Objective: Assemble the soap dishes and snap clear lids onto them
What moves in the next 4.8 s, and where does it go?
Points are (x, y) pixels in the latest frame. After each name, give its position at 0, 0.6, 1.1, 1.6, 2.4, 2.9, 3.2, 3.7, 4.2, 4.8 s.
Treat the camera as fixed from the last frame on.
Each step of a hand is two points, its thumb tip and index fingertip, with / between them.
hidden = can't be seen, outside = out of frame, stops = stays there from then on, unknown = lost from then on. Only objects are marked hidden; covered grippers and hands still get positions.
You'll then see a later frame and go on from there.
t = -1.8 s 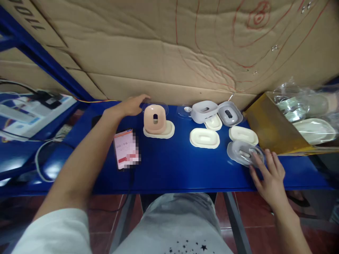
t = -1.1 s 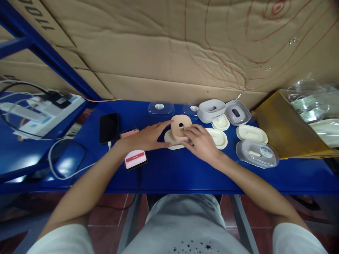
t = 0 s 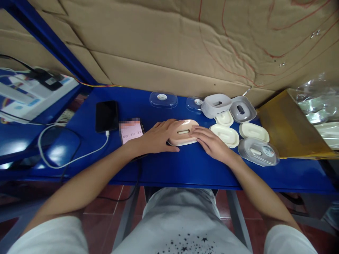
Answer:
peach soap dish body: (184, 131) (185, 134) (179, 141) (180, 141) (182, 141) (182, 134) (170, 115) (163, 106) (158, 99) (158, 99)
cream soap dish base: (184, 141) (184, 140) (180, 143) (181, 142) (182, 143) (182, 136) (170, 117) (163, 108) (159, 100) (159, 100)
clear lid with sticker: (163, 99) (163, 99) (168, 109) (179, 125) (181, 138) (182, 131) (170, 112) (162, 102) (157, 95) (157, 95)
gray soap dish body: (258, 152) (258, 152) (258, 152) (258, 152) (258, 152) (258, 152) (254, 152) (202, 154) (169, 117) (161, 116)
cream soap dish base: (256, 152) (256, 152) (256, 152) (256, 152) (256, 152) (256, 152) (256, 153) (201, 155) (183, 137) (162, 116)
clear lid with sticker: (261, 151) (261, 151) (261, 151) (261, 151) (261, 151) (261, 151) (256, 150) (204, 152) (169, 114) (162, 112)
cream soap dish base: (225, 136) (225, 136) (225, 136) (225, 136) (225, 136) (225, 136) (225, 136) (225, 136) (222, 135) (200, 140)
left hand: (179, 147)/(185, 120) (183, 150)/(188, 130) (166, 117)/(167, 105) (176, 138)/(173, 123) (176, 153)/(184, 135) (176, 144)/(182, 128) (166, 127)/(171, 112) (160, 114)/(160, 98) (172, 129)/(177, 127) (184, 153)/(193, 149)
right hand: (198, 141)/(187, 136) (191, 145)/(185, 142) (191, 149)/(184, 146) (194, 147)/(191, 126) (193, 149)/(185, 137) (193, 142)/(186, 128) (245, 151)/(247, 136) (206, 169)/(201, 159) (219, 135)/(216, 129) (220, 118)/(216, 111)

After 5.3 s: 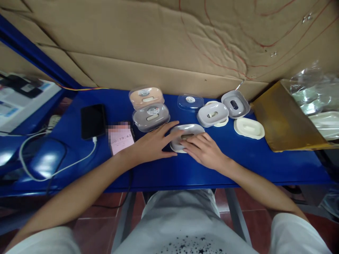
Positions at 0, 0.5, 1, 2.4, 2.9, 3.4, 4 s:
gray soap dish body: (187, 137) (186, 136) (184, 141) (184, 143) (184, 140) (181, 103) (181, 103)
cream soap dish base: (185, 146) (186, 139) (184, 143) (183, 145) (184, 141) (181, 104) (181, 104)
clear lid with sticker: (190, 102) (190, 102) (188, 103) (182, 140) (184, 137) (181, 98) (181, 98)
gray soap dish body: (213, 114) (213, 114) (213, 114) (213, 114) (213, 114) (211, 129) (189, 141)
cream soap dish base: (221, 123) (221, 123) (221, 123) (221, 123) (221, 123) (221, 123) (215, 113)
left hand: (175, 151)/(183, 132) (175, 148)/(179, 138) (175, 152)/(175, 143) (177, 156)/(183, 128) (175, 153)/(182, 126) (173, 146)/(185, 132) (182, 162)/(190, 146)
right hand: (186, 149)/(178, 143) (190, 150)/(181, 145) (191, 116)/(187, 101) (190, 154)/(177, 137) (192, 150)/(181, 132) (200, 118)/(197, 103) (212, 121)/(210, 113)

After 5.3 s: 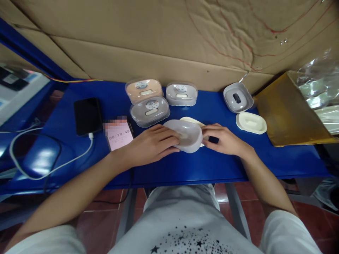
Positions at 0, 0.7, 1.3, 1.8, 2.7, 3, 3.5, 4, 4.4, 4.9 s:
gray soap dish body: (183, 135) (195, 123) (185, 129) (185, 129) (185, 129) (185, 129) (188, 137) (187, 137) (186, 136) (184, 136)
cream soap dish base: (195, 125) (190, 138) (184, 132) (185, 131) (185, 130) (185, 130) (188, 138) (186, 139) stops
clear lid with sticker: hidden hidden hidden hidden (241, 99) (235, 102) (220, 108) (189, 134) (187, 132) (186, 132)
left hand: (179, 148)/(178, 144) (178, 138)/(185, 131) (173, 141)/(179, 134) (173, 141)/(179, 134) (175, 140)/(180, 135) (175, 140)/(180, 136) (178, 146)/(186, 126) (177, 149)/(185, 132) (176, 147)/(183, 130) (177, 148)/(182, 129)
right hand: (202, 141)/(200, 138) (204, 142)/(201, 132) (198, 142)/(187, 134) (198, 140)/(189, 133) (247, 103)/(244, 97) (232, 113)/(240, 98) (218, 127)/(224, 102) (193, 153)/(189, 127) (190, 152)/(187, 125) (189, 151)/(183, 128)

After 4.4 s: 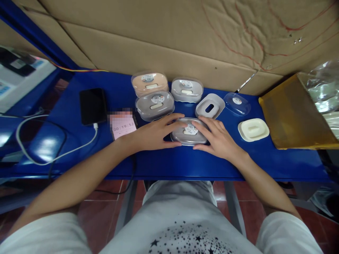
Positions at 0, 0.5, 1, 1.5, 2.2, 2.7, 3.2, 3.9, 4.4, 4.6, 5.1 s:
gray soap dish body: (189, 133) (188, 132) (190, 121) (189, 110) stops
cream soap dish base: (189, 134) (188, 133) (190, 121) (189, 111) stops
clear lid with sticker: (190, 129) (189, 128) (190, 116) (189, 106) stops
gray soap dish body: (210, 107) (210, 107) (210, 107) (219, 124) (191, 143) (195, 137) (192, 136) (193, 138) (198, 136) (195, 132) (194, 132)
cream soap dish base: (254, 129) (254, 129) (254, 129) (254, 129) (257, 129) (216, 133) (192, 138) (193, 139) (198, 137) (195, 133) (194, 134)
clear lid with sticker: (237, 104) (237, 104) (237, 104) (237, 104) (237, 104) (237, 104) (237, 104) (237, 104) (239, 107) (231, 116) (195, 129)
left hand: (180, 143)/(187, 126) (180, 143)/(186, 125) (178, 134)/(188, 126) (178, 132)/(187, 114) (180, 159)/(193, 140) (187, 155)/(195, 139) (187, 154)/(192, 135) (184, 157)/(189, 145) (180, 146)/(187, 143) (179, 141)/(184, 139) (181, 142)/(187, 122)
right hand: (193, 148)/(191, 122) (192, 147)/(187, 124) (205, 127)/(203, 110) (217, 143)/(215, 142) (235, 130)/(230, 128) (225, 154)/(226, 134) (208, 153)/(213, 126) (208, 150)/(198, 140) (230, 113)/(235, 101) (229, 127)/(228, 114) (194, 146)/(193, 126)

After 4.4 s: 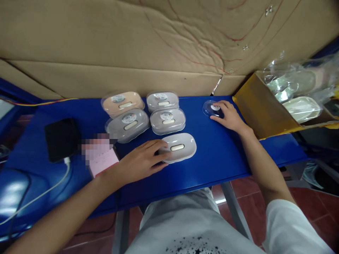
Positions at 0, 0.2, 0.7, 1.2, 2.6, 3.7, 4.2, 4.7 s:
gray soap dish body: (128, 126) (128, 126) (128, 126) (128, 126) (147, 135) (155, 144) (154, 133) (145, 124)
cream soap dish base: (130, 126) (130, 126) (130, 126) (130, 126) (147, 136) (155, 162) stops
clear lid with sticker: (128, 121) (128, 121) (128, 121) (128, 121) (147, 131) (148, 123) (148, 123) hidden
gray soap dish body: (168, 122) (168, 122) (168, 122) (168, 122) (181, 130) (186, 138) (188, 136) (214, 120)
cream soap dish base: (168, 122) (168, 122) (168, 122) (168, 122) (181, 132) (187, 154) stops
clear lid with sticker: (167, 117) (167, 117) (167, 117) (167, 117) (183, 125) (188, 131) stops
gray soap dish body: (177, 147) (173, 144) (172, 145) (171, 146) (194, 105) stops
cream soap dish base: (177, 148) (174, 145) (173, 146) (172, 147) (194, 106) stops
clear lid with sticker: (214, 109) (206, 121) (173, 142) (172, 142) (195, 102) stops
left hand: (164, 160)/(170, 156) (161, 156)/(166, 152) (164, 156)/(166, 135) (164, 157)/(165, 136) (150, 143)/(150, 130) (162, 155)/(165, 147) (159, 145)/(163, 138) (145, 134)/(152, 127)
right hand: (208, 117)/(211, 104) (208, 130)/(206, 118) (177, 157)/(172, 137) (181, 158)/(168, 145) (184, 140)/(177, 123) (191, 148)/(183, 141) (193, 144)/(186, 138) (213, 122)/(205, 119)

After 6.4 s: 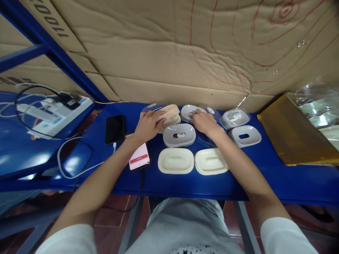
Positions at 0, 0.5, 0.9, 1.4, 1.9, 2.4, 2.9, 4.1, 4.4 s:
gray soap dish body: (179, 135) (179, 135) (179, 135) (179, 135) (179, 135) (179, 135) (179, 135) (185, 121) (188, 128)
cream soap dish base: (176, 161) (176, 161) (176, 161) (176, 161) (176, 161) (176, 161) (177, 161) (189, 161) (189, 163)
gray soap dish body: (192, 114) (203, 111) (208, 114) stops
gray soap dish body: (235, 119) (235, 119) (235, 119) (235, 119) (243, 125) (236, 126) (242, 112) (247, 116) (247, 116)
clear lid with sticker: (236, 116) (236, 116) (236, 116) (242, 119) (248, 115) (248, 115) hidden hidden hidden
left hand: (165, 119)/(166, 114) (168, 120)/(170, 115) (162, 121)/(172, 115) (165, 124)/(176, 122) (166, 126)/(175, 124) (174, 136)/(183, 135) (192, 182)/(194, 175) (184, 147)/(196, 135) (181, 184)/(184, 167)
right hand: (191, 121)/(191, 117) (203, 105)/(201, 111) (236, 106)/(227, 101) (239, 128)/(235, 116) (236, 124)/(234, 122) (228, 130)/(228, 124) (240, 121)/(237, 115) (203, 168)/(190, 159) (218, 161)/(208, 153)

